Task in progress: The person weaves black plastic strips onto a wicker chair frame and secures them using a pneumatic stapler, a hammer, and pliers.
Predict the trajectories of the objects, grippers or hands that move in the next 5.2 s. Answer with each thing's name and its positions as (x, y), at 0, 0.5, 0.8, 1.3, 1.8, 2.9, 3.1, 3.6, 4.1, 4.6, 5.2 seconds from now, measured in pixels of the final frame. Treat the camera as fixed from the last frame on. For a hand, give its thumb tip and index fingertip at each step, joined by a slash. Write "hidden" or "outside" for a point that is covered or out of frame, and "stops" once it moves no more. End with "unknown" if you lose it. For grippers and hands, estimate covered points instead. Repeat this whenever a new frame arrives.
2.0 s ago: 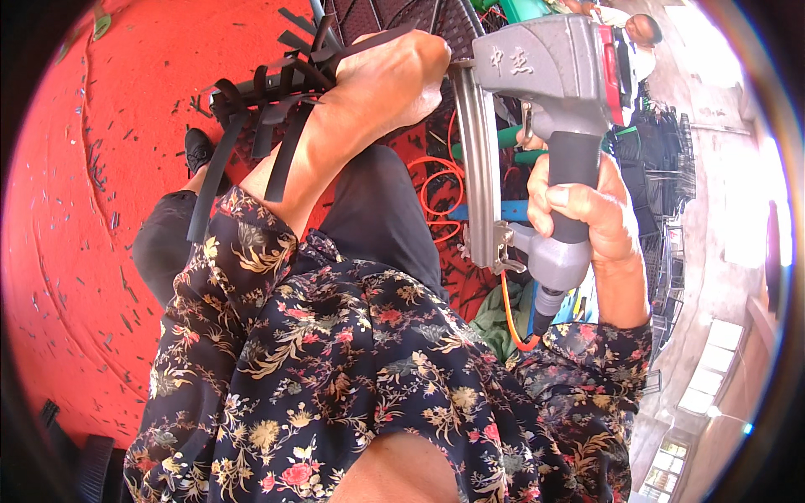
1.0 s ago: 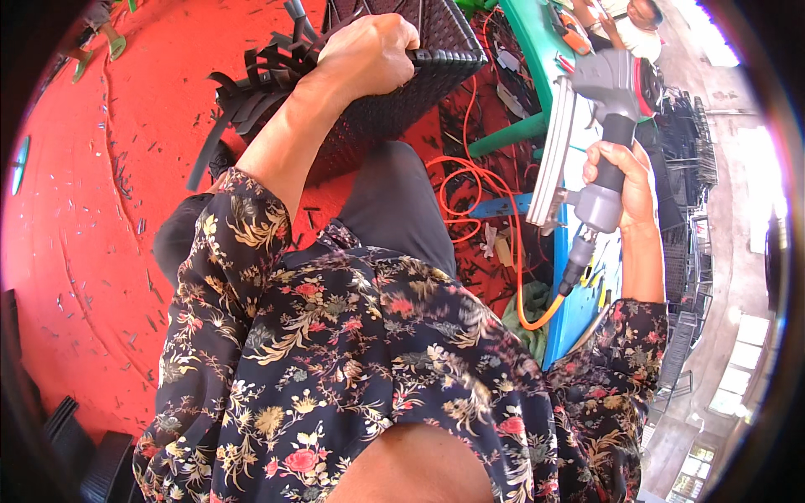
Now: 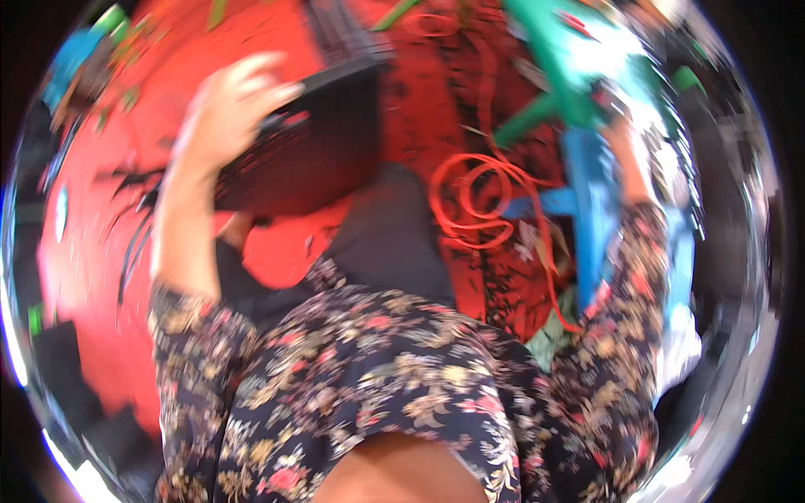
flat metal weaving tool: hidden (627, 300) (627, 300) (617, 253) (589, 299) (337, 149) (341, 149) (336, 155) (336, 148) (356, 201) (620, 262)
left hand: (286, 95)/(282, 72) (253, 84)/(259, 63) (258, 77)/(266, 53) (270, 75)/(269, 53) (301, 70)/(301, 44) (321, 67)/(313, 40) (317, 69)/(308, 42) (306, 68)/(296, 40) (305, 65)/(294, 39) (318, 66)/(314, 48) (286, 70)/(275, 57)
right hand: (600, 128)/(626, 107) (625, 231)/(633, 219) (625, 262)/(640, 267) (597, 212)/(610, 211) (589, 237)/(582, 220) (331, 164)/(321, 168) (335, 165)/(330, 166) (335, 167)/(319, 173) (347, 138)/(314, 148) (367, 210)/(335, 213) (617, 248)/(620, 242)

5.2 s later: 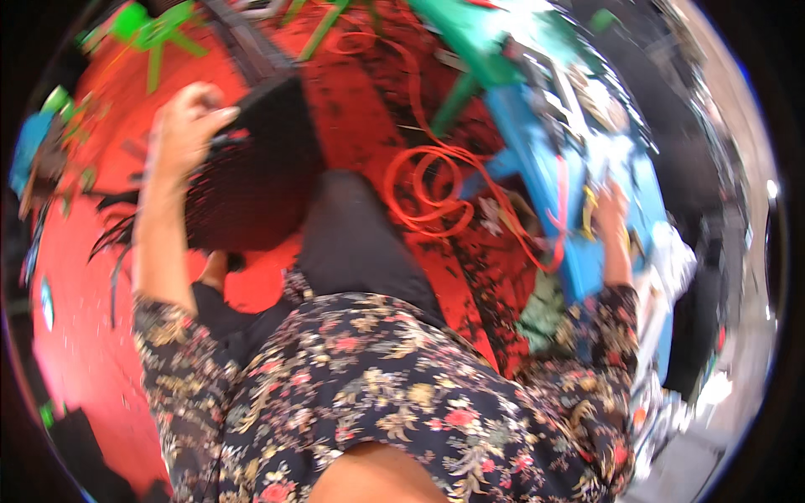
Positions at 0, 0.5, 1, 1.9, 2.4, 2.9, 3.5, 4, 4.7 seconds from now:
black wicker chair frame: (252, 151) (247, 156) (249, 153) (228, 160) (224, 164) (235, 160) (238, 155) (237, 143) (224, 162)
flat metal weaving tool: (601, 207) (594, 231) hidden hidden hidden hidden hidden hidden hidden
yellow-handled cutting pliers: (622, 228) (620, 225) (629, 248) (213, 118) (242, 101) (540, 129) (568, 247) stops
left hand: (229, 113)/(217, 104) (198, 113)/(205, 105) (210, 107)/(216, 97) (219, 110)/(225, 106) (212, 115)/(219, 108) (232, 136)/(222, 141) (233, 112)/(237, 117) (261, 114)/(247, 123) (337, 242)/(337, 220)
right hand: (596, 195)/(597, 189) (622, 200)/(627, 201) (616, 217)/(622, 217) (316, 99)/(299, 60) (313, 84)/(272, 63) (561, 125)/(572, 114) (614, 210)/(622, 224) (591, 202)/(606, 203) (336, 126)/(324, 103)

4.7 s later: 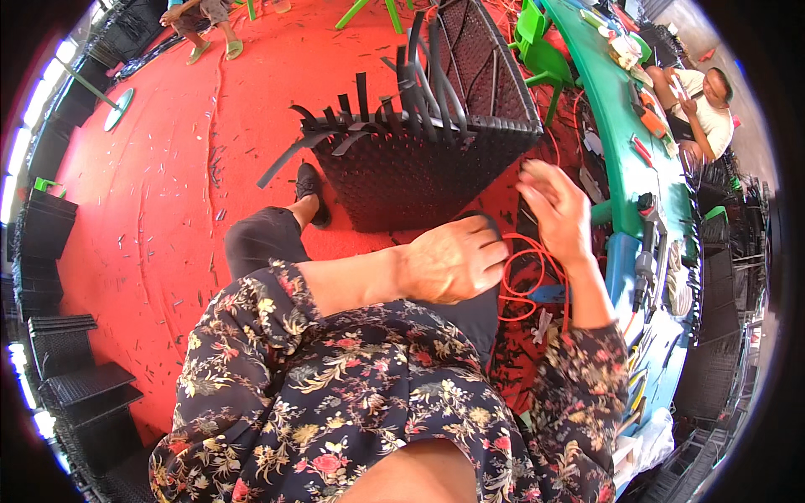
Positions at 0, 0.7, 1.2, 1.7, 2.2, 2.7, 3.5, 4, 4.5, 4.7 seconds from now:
black wicker chair frame: (421, 145) (431, 152) (415, 153) (421, 145) (428, 153) (447, 191) (446, 189) (458, 190) stops
left hand: (476, 277)/(490, 261) (458, 228)/(464, 219) (433, 248)/(432, 242) (470, 222)/(482, 208) (455, 116)/(450, 115) (472, 187)/(465, 180) (457, 186)/(449, 168) (460, 192)/(482, 168) (464, 192)/(486, 174) (461, 195)/(485, 177)
right hand: (528, 189)/(529, 165) (494, 139)/(487, 128) (450, 128)/(444, 113) (474, 115)/(466, 95) (482, 107)/(485, 114) (506, 139)/(511, 167) (450, 92)/(480, 101) (449, 141)/(470, 140) (468, 143)/(467, 113) (482, 173)/(450, 145)

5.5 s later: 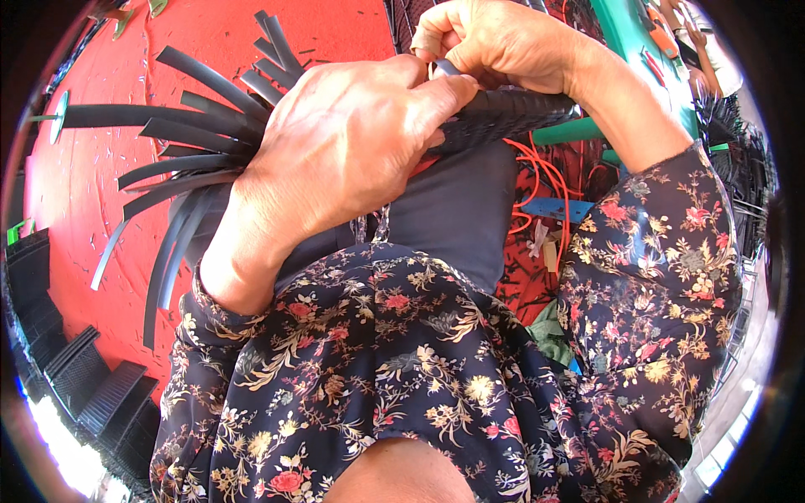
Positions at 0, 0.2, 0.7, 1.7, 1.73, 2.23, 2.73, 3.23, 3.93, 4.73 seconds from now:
black wicker chair frame: (421, 101) (426, 102) (418, 96) (415, 110) (417, 110) (413, 120) (416, 124) (428, 109) (457, 55) (405, 60)
gray pneumatic stapler: (667, 170) (667, 170) (667, 170) (667, 170) (667, 170) (667, 170) (667, 170) (667, 170) (667, 170) (711, 156)
left hand: (417, 128)/(459, 80) (421, 137)/(467, 86) (412, 119)/(450, 78) (413, 109)/(417, 81) (413, 109)/(413, 84) (415, 116)/(403, 90) (427, 118)/(429, 92) (433, 86)/(431, 73) (426, 10)/outside (429, 31)/(424, 15)
right hand: (445, 84)/(423, 73) (446, 101)/(423, 94) (472, 59)/(448, 39) (463, 100)/(487, 101) (463, 97)/(487, 98) (427, 57)/(439, 54) (436, 68)/(437, 72) (534, 48)/(548, 34) (655, 98)/(678, 107) (710, 174)/(703, 165)

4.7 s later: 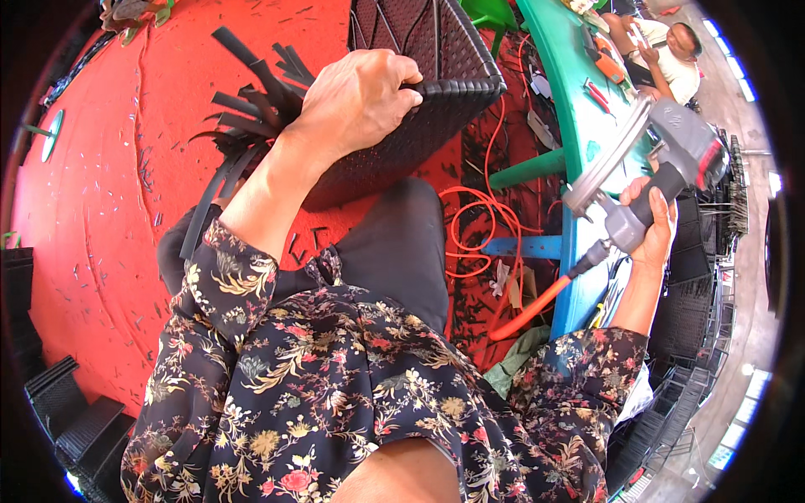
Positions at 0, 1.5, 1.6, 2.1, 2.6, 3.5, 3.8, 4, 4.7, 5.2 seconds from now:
black wicker chair frame: (390, 119) (406, 110) (414, 113) (402, 124) (393, 121) (379, 131) (344, 150) (365, 148) (338, 138) (373, 138)
gray pneumatic stapler: (654, 170) (569, 167) (573, 175) (618, 203) (617, 214) (617, 203) stops
yellow-handled cutting pliers: (613, 340) (613, 340) (613, 340) (613, 340) (613, 340) (613, 340) (613, 340) (613, 340) (641, 297) (474, 112)
left hand: (411, 95)/(406, 80) (451, 115)/(457, 95) (457, 119)/(464, 98) (441, 105)/(429, 71) (390, 82)/(378, 53) (394, 141)/(373, 116) (339, 124)/(339, 83) (337, 111)/(340, 78) (347, 116)/(354, 76) (387, 91)/(386, 89)
right hand: (652, 184)/(646, 179) (564, 218)/(549, 192) (563, 220)/(552, 196) (611, 214)/(609, 206) (598, 170)/(615, 172) outside (555, 227)/(535, 236) (607, 287)/(603, 288) (641, 294)/(648, 290) (482, 136)/(489, 101)

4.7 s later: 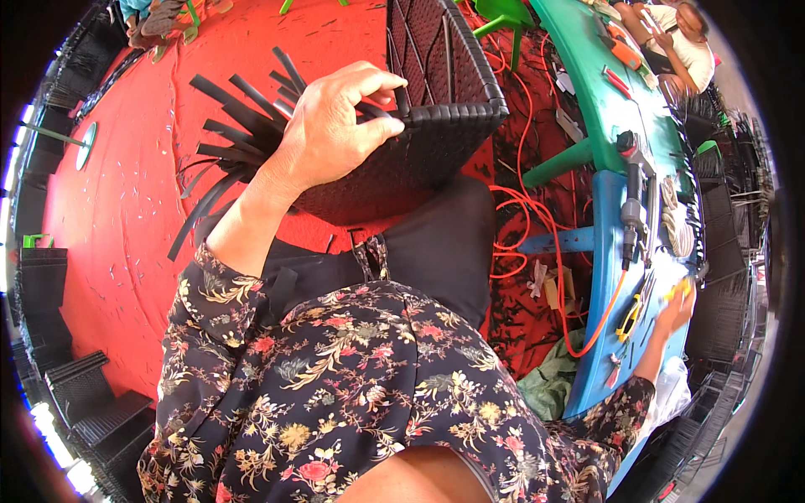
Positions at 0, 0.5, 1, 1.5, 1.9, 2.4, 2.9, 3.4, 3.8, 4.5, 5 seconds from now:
black wicker chair frame: (390, 145) (423, 143) (438, 151) (422, 155) (415, 145) (409, 149) (399, 147) (409, 140) (427, 141) (428, 144) (421, 146)
yellow-handled cutting pliers: (679, 289) (515, 117) (519, 127) (662, 312) (662, 325) (662, 325) hidden hidden hidden hidden hidden
wooden-handled hammer: (649, 374) (649, 374) (649, 374) (649, 374) (649, 374) (633, 365) (674, 286) (497, 132) (489, 120) (585, 195) (640, 343)
left hand: (397, 124)/(399, 86) (432, 99)/(431, 98) (444, 109)/(448, 106) (392, 105)/(398, 94) (388, 112)/(386, 101) (380, 117)/(380, 101) (404, 126)/(397, 106) (402, 114)/(400, 89) (408, 112)/(410, 79) (412, 118)/(414, 83) (401, 121)/(420, 73)
right hand: (680, 287)/(686, 281) (521, 137)/(524, 103) (524, 125)/(529, 112) (649, 281)/(658, 288) (647, 299)/(658, 299) (643, 350)/(645, 344) (693, 254)/(696, 251) (527, 177)/(525, 115) (558, 170)/(563, 101) (626, 183)/(638, 140) (649, 312)/(661, 304)

